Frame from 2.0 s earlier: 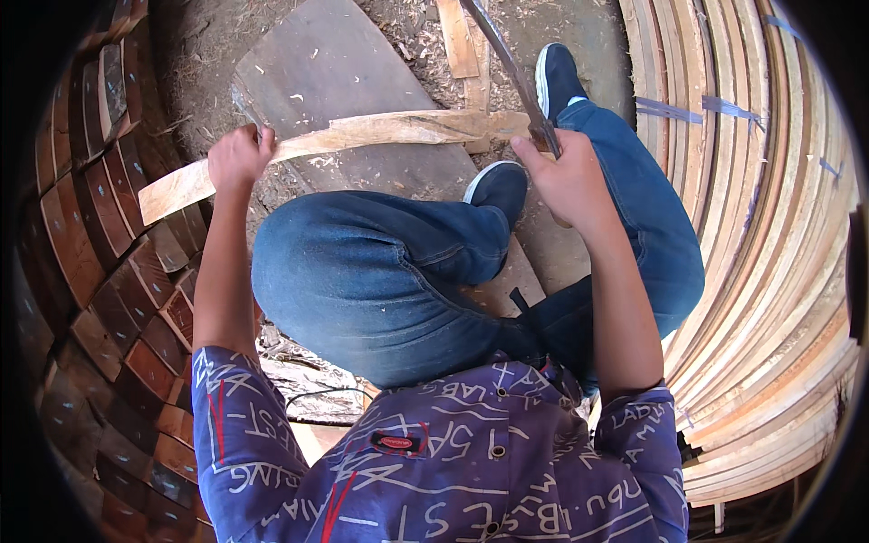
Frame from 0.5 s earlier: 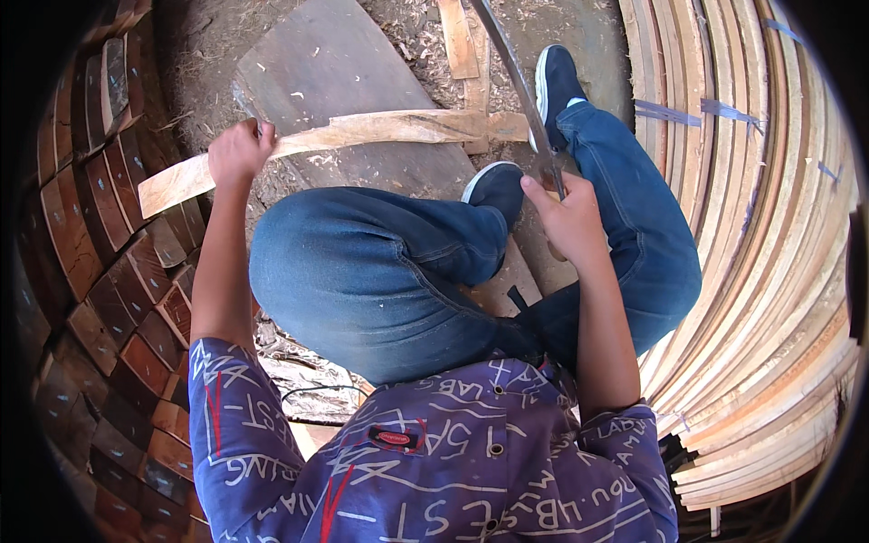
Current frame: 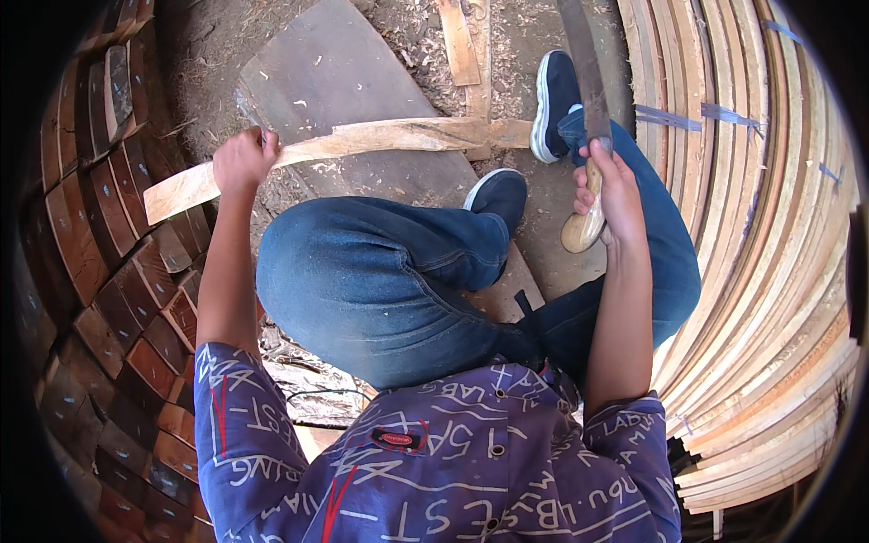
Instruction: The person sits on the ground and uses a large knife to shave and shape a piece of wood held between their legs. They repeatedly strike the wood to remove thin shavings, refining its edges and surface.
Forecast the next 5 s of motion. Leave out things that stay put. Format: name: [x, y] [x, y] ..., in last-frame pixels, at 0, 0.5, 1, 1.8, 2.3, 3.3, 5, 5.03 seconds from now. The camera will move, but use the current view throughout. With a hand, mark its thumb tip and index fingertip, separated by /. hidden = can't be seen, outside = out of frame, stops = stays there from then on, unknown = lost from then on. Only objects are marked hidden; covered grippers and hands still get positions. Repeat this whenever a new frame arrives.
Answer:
large knife with wooden handle: [593, 102] [593, 124] [601, 114] [531, 167] [530, 155] [524, 157] [588, 119] [600, 111]
left hand: [269, 134]/[256, 147] [269, 132]/[256, 144] [266, 131]/[254, 144] [269, 120]/[256, 133] stops
right hand: [589, 146]/[579, 154] [601, 160]/[580, 177] [607, 150]/[590, 173] [554, 189]/[551, 213] [550, 185]/[547, 205] [536, 190]/[545, 194] [605, 152]/[585, 170] [617, 143]/[593, 159]

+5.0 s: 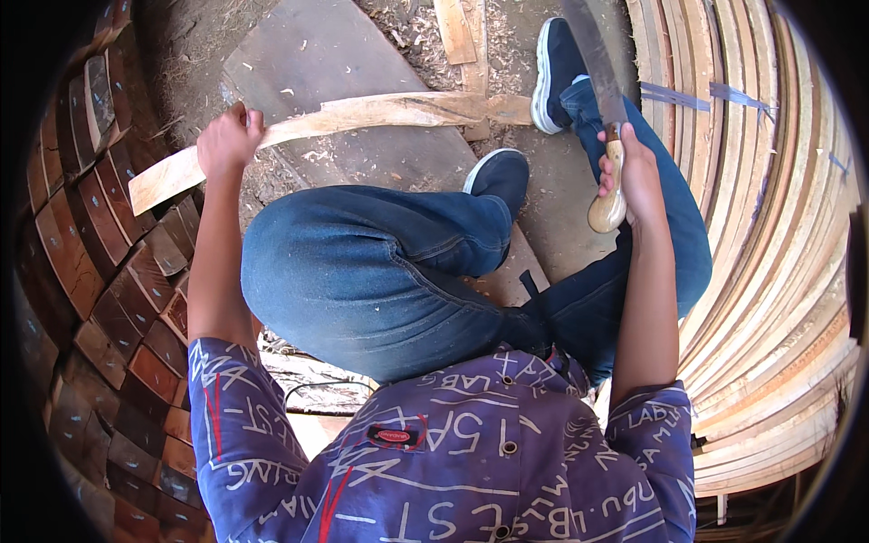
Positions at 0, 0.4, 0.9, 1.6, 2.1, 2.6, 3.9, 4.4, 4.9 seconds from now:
large knife with wooden handle: [607, 88] [586, 71] [621, 47] [546, 134] [640, 222] [646, 304] [611, 235] [536, 141] [537, 143]
long pale carved wood piece: [348, 114] [350, 111] [349, 113] [349, 110] [359, 95] [404, 133] [373, 115] [359, 127] [356, 129]
left hand: [253, 111]/[242, 122] [253, 111]/[242, 121] [252, 111]/[242, 122] [257, 107]/[240, 122] [246, 133]/[255, 108] [279, 167]/[281, 144] [260, 148]/[252, 149] [271, 159]/[259, 154] [264, 163]/[258, 157]
right hand: [625, 122]/[600, 138] [615, 94]/[605, 121] [637, 69]/[622, 93] [565, 152]/[570, 176] [621, 279]/[617, 290] [613, 371]/[609, 371] [599, 296]/[593, 297] [551, 194]/[564, 193] [558, 194]/[570, 188]

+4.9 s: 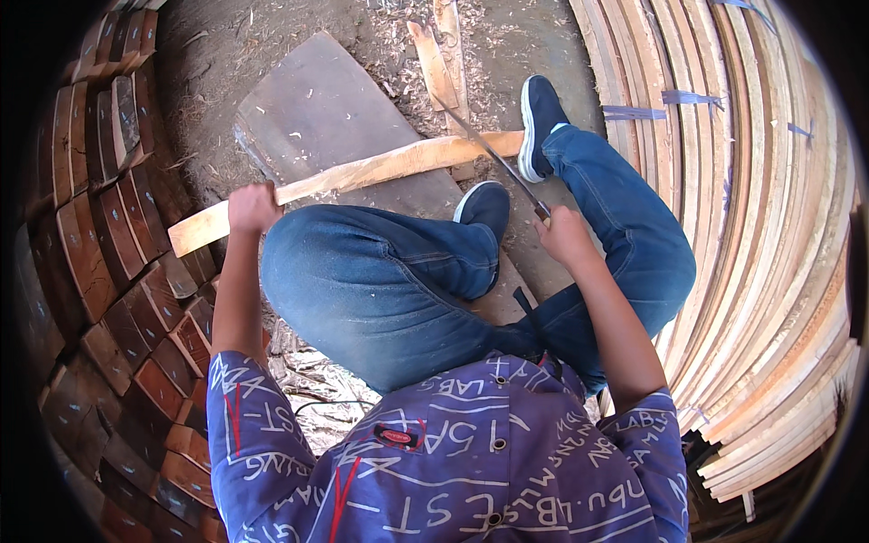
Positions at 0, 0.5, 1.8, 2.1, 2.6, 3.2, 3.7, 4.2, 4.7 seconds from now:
large knife with wooden handle: [512, 174] [507, 168] [541, 161] [508, 169] [525, 172] [541, 143] [537, 152] [525, 163] [513, 175]
left hand: [272, 203]/[266, 197] [273, 204]/[268, 199] [274, 210]/[269, 204] [274, 202]/[270, 195] [267, 179]/[262, 174] [266, 183]/[261, 178] [263, 185]/[259, 178] [265, 182]/[261, 176] [267, 178]/[263, 173]
right hand: [535, 216]/[545, 210] [530, 219]/[544, 217] [564, 183]/[556, 212] [533, 185]/[533, 211] [539, 199]/[539, 224] [561, 160]/[549, 186] [546, 181]/[550, 201] [543, 189]/[560, 201] [533, 204]/[546, 217]

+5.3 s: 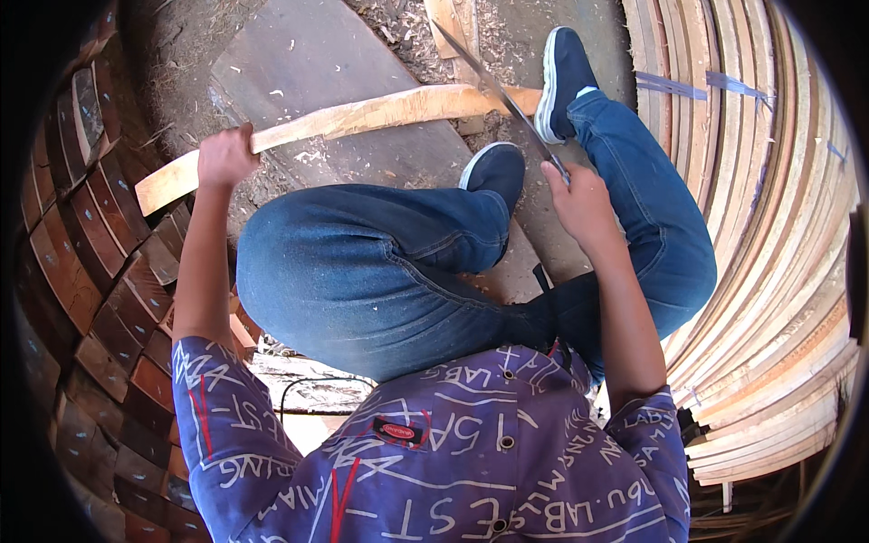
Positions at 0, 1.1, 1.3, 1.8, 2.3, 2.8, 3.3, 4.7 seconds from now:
large knife with wooden handle: [532, 132] [529, 94] [530, 147] [533, 138] [522, 133] [528, 131] [555, 130] [558, 138]
right hand: [546, 165]/[558, 179] [536, 134]/[545, 141] [546, 184]/[559, 191] [553, 178]/[566, 181] [542, 167]/[556, 174] [546, 170]/[554, 181] [568, 157]/[561, 185] [572, 166]/[572, 195]

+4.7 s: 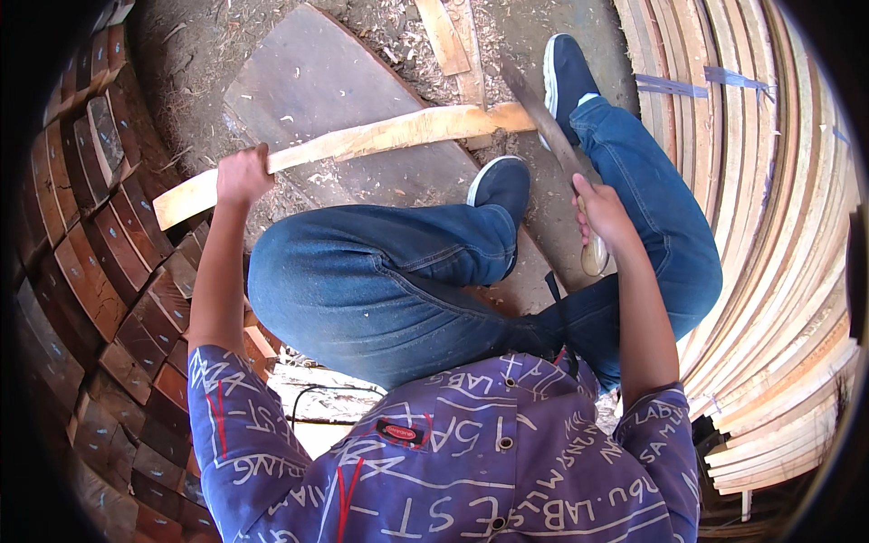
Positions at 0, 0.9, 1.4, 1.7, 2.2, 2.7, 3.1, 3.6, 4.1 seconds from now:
large knife with wooden handle: [559, 147] [622, 165] [654, 237] [638, 221] [608, 184] [534, 143] [514, 138] [525, 142] [520, 159]
long pale carved wood piece: [348, 141] [351, 118] [349, 119] [360, 120] [352, 126] [342, 129] stops
left hand: [262, 165]/[260, 159] [243, 159]/[252, 146] [238, 179]/[229, 179] [244, 182]/[237, 175] [260, 183]/[249, 177] [255, 171]/[248, 170] stops
right hand: [574, 174]/[577, 203] [611, 210]/[600, 231] [640, 283]/[624, 294] [619, 266]/[610, 275] [595, 230]/[588, 248] [541, 176]/[551, 201] [533, 165]/[533, 186] [540, 169]/[543, 185] [536, 199]/[544, 223]

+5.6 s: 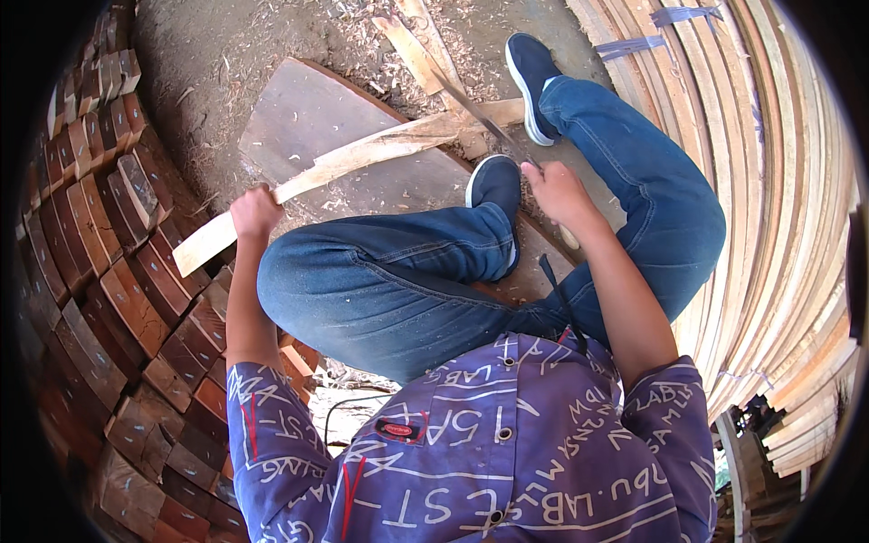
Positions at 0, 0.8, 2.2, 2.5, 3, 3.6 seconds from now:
large knife with wooden handle: [504, 138] [508, 121] [505, 136] [501, 121] [545, 77] [533, 69]
long pale carved wood piece: [341, 159] [340, 164] [351, 176] stops
left hand: [269, 197]/[266, 198] [271, 195]/[266, 200] [284, 216]/[280, 223] [284, 216]/[280, 222] [285, 215]/[278, 218] [282, 211]/[276, 213]
right hand: [526, 167]/[539, 185] [518, 155]/[526, 166] [525, 177]/[530, 186] [521, 154]/[529, 168] [551, 127]/[546, 147] [530, 126]/[531, 142]

